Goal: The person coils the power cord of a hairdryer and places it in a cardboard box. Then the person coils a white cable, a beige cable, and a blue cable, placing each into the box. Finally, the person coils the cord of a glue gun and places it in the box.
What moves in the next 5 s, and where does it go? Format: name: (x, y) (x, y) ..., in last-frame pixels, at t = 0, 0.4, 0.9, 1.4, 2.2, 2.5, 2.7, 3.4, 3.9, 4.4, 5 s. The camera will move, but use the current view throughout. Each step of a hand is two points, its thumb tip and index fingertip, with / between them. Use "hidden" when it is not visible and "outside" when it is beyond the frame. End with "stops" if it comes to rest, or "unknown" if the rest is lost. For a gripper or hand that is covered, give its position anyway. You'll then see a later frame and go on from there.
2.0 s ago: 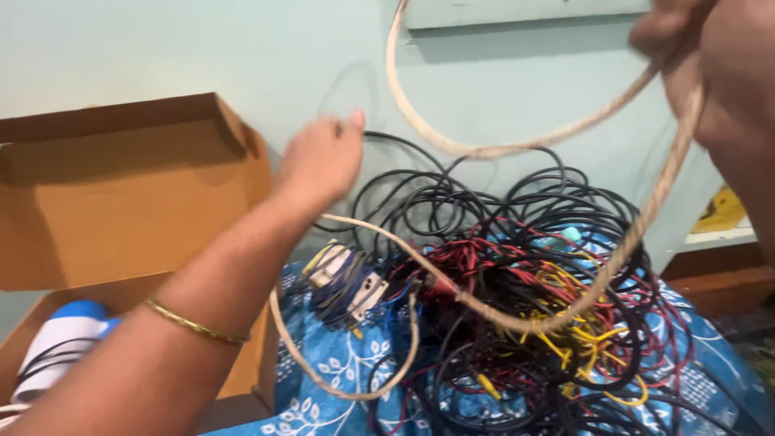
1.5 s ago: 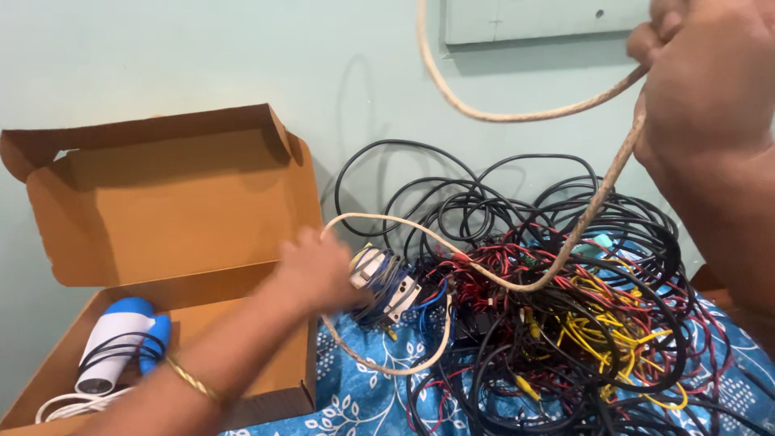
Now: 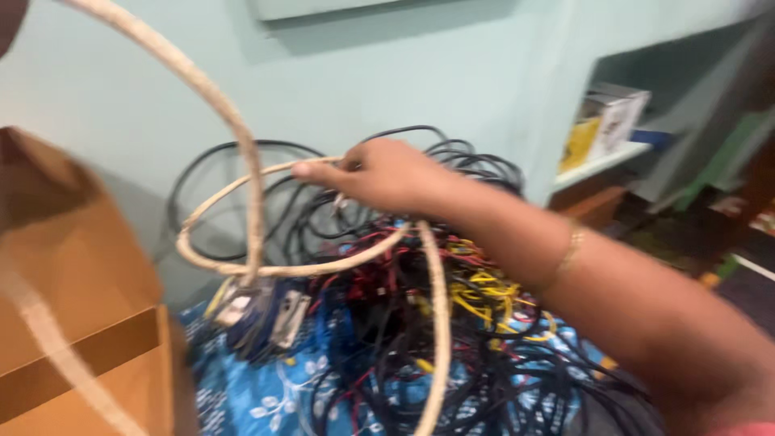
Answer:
beige cable: (327, 248) (367, 259) (272, 275) (291, 295) (339, 223) (228, 220) (137, 257) (265, 197) (223, 278) (189, 279) (229, 177)
right hand: (304, 184)/(350, 174) (385, 164)/(375, 159) (304, 213)/(267, 193) (334, 258)/(342, 203) (239, 142)/(223, 165) (222, 354)/(242, 274) (311, 323)/(325, 310) (181, 229)/(148, 218) (204, 313)/(177, 252) (283, 244)/(242, 320) (301, 198)/(309, 141)

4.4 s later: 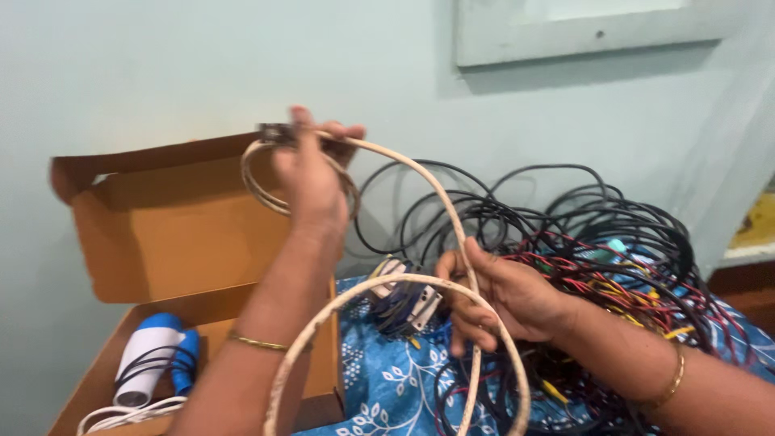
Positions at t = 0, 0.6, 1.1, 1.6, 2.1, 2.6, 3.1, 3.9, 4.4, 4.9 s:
beige cable: (406, 242) (455, 178) (522, 209) (475, 237) (405, 175) (380, 167) (381, 201) (414, 213) (388, 143) (385, 118)
left hand: (296, 109)/(318, 123) (412, 107)/(392, 159) (434, 173)/(452, 195) (438, 150)/(458, 178) (382, 106)/(405, 110) (320, 112)/(346, 127) (355, 171)/(354, 203) (365, 148)/(398, 188) (323, 124)/(335, 134) (315, 93)/(322, 99)
right hand: (474, 234)/(433, 281) (485, 204)/(498, 162) (480, 116)/(493, 111) (443, 207)/(450, 185) (476, 277)/(470, 265) (420, 303)/(426, 240) (494, 163)/(519, 128) (437, 147)/(468, 159) (497, 179)/(500, 176) (463, 181)/(459, 214)

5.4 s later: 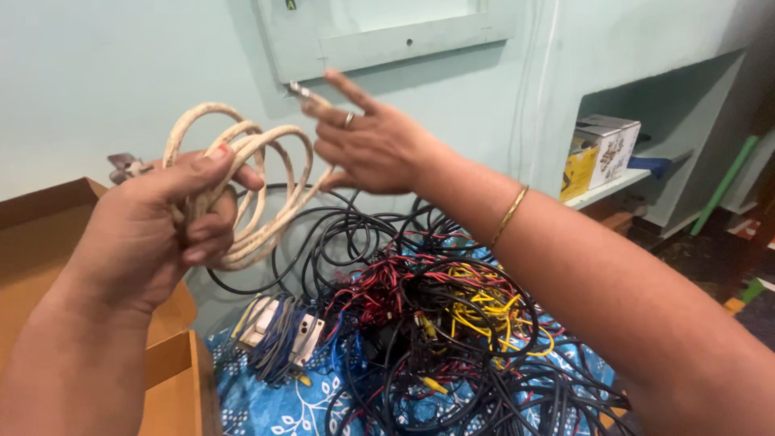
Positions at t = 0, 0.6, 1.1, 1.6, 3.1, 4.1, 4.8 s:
beige cable: (242, 188) (256, 218) (207, 196) (302, 251) (308, 205) (173, 236) (177, 247)
left hand: (220, 146)/(257, 183) (238, 218)/(256, 248) (174, 191)/(219, 212) (244, 288)/(259, 278) (314, 194)/(287, 194) (142, 188)/(152, 207) (150, 204)/(156, 224)
right hand: (317, 189)/(332, 140) (356, 155)/(339, 114) (315, 235)/(325, 267) (304, 180)/(293, 172) (336, 230)/(368, 225) (375, 176)/(382, 166) (266, 223)/(267, 215)

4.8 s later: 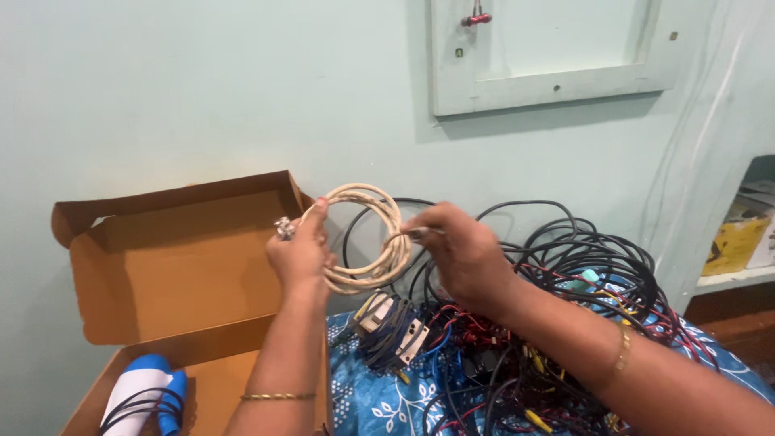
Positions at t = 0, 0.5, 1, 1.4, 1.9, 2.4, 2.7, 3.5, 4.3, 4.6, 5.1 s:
beige cable: (360, 239) (401, 283) (396, 270) (374, 283) (330, 317) (263, 369) (288, 382) (270, 384) stops
blue cable: (441, 351) (441, 351) (441, 351) (441, 351) (441, 351) (441, 351) (441, 351) (441, 351) (441, 351) (437, 345) (429, 258)
left hand: (323, 201)/(323, 217) (396, 262)/(394, 251) (404, 237)/(394, 236) (368, 245)/(336, 230) (316, 263)/(315, 268) (250, 324)/(244, 347) (256, 374)/(262, 359) (354, 320)/(343, 290) (419, 315)/(418, 313) (404, 308)/(400, 304) (378, 272)/(374, 271)
right hand: (419, 233)/(419, 227) (427, 239)/(421, 256) (421, 240)/(408, 239) (396, 248)/(402, 276) (350, 254)/(342, 279) (282, 332)/(290, 322) (297, 337)/(303, 326) (363, 308)/(377, 290) (458, 355)/(436, 356) (446, 338)/(438, 336) (462, 207)/(456, 203)

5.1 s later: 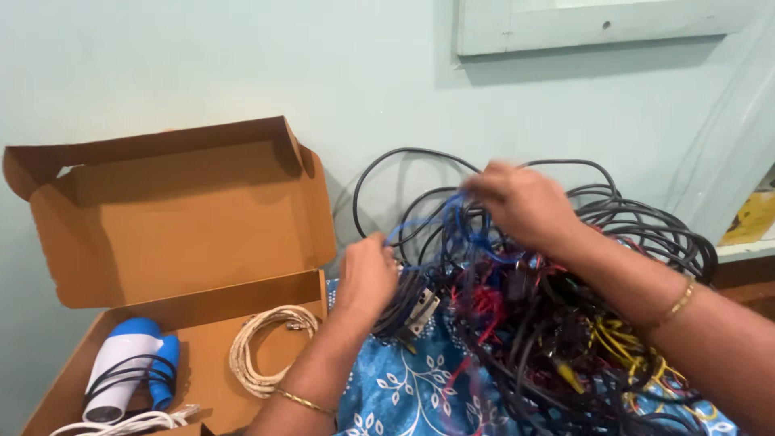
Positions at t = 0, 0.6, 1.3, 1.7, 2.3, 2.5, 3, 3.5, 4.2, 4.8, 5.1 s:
blue cable: (453, 224) (448, 179) (450, 165) (551, 200) (505, 271) (467, 260) (169, 265) (266, 226) (276, 223) (252, 228) (266, 233)
left hand: (391, 238)/(386, 237) (382, 197)/(330, 150) (450, 243)/(446, 219) (357, 238)/(363, 226) (500, 259)/(490, 220) (416, 187)/(427, 193) (51, 165)/(93, 157) (203, 203)/(195, 190) (210, 219)/(211, 206) (266, 226)/(265, 214) (256, 222)/(264, 222)
right hand: (495, 166)/(487, 161) (494, 108)/(484, 117) (481, 157)/(479, 167) (614, 95)/(595, 105) outside outside (217, 326)/(167, 246) (281, 198)/(275, 201) (312, 191)/(299, 195) (270, 215)/(267, 209) (285, 223)/(283, 206)

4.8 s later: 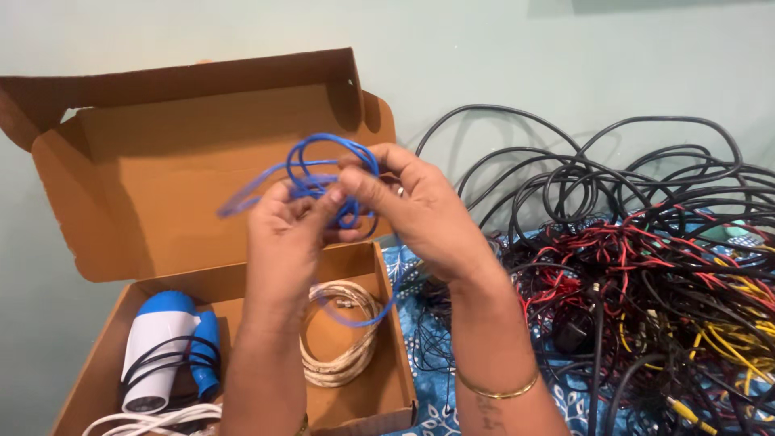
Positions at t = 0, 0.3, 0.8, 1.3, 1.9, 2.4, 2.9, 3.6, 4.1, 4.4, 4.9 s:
blue cable: (325, 194) (339, 201) (339, 215) (366, 246) (387, 245) (334, 207) (327, 200) (272, 194) (340, 195) (334, 186) (261, 189)
left hand: (335, 193)/(331, 177) (323, 187)/(330, 188) (324, 193)/(327, 190) (353, 217)/(366, 232) (390, 245)/(389, 240) (317, 194)/(329, 201) (341, 205)/(342, 211) (261, 182)/(278, 194) (327, 186)/(340, 195) (312, 183)/(324, 187) (243, 184)/(264, 195)
right hand: (351, 178)/(342, 170) (365, 189)/(358, 167) (354, 233)/(343, 199) (408, 254)/(387, 222) (406, 200)/(404, 180) (379, 189)/(380, 177) (365, 201)/(360, 185) (359, 214)/(377, 224) (395, 160)/(385, 151) (336, 208)/(350, 182) (317, 234)/(337, 232)

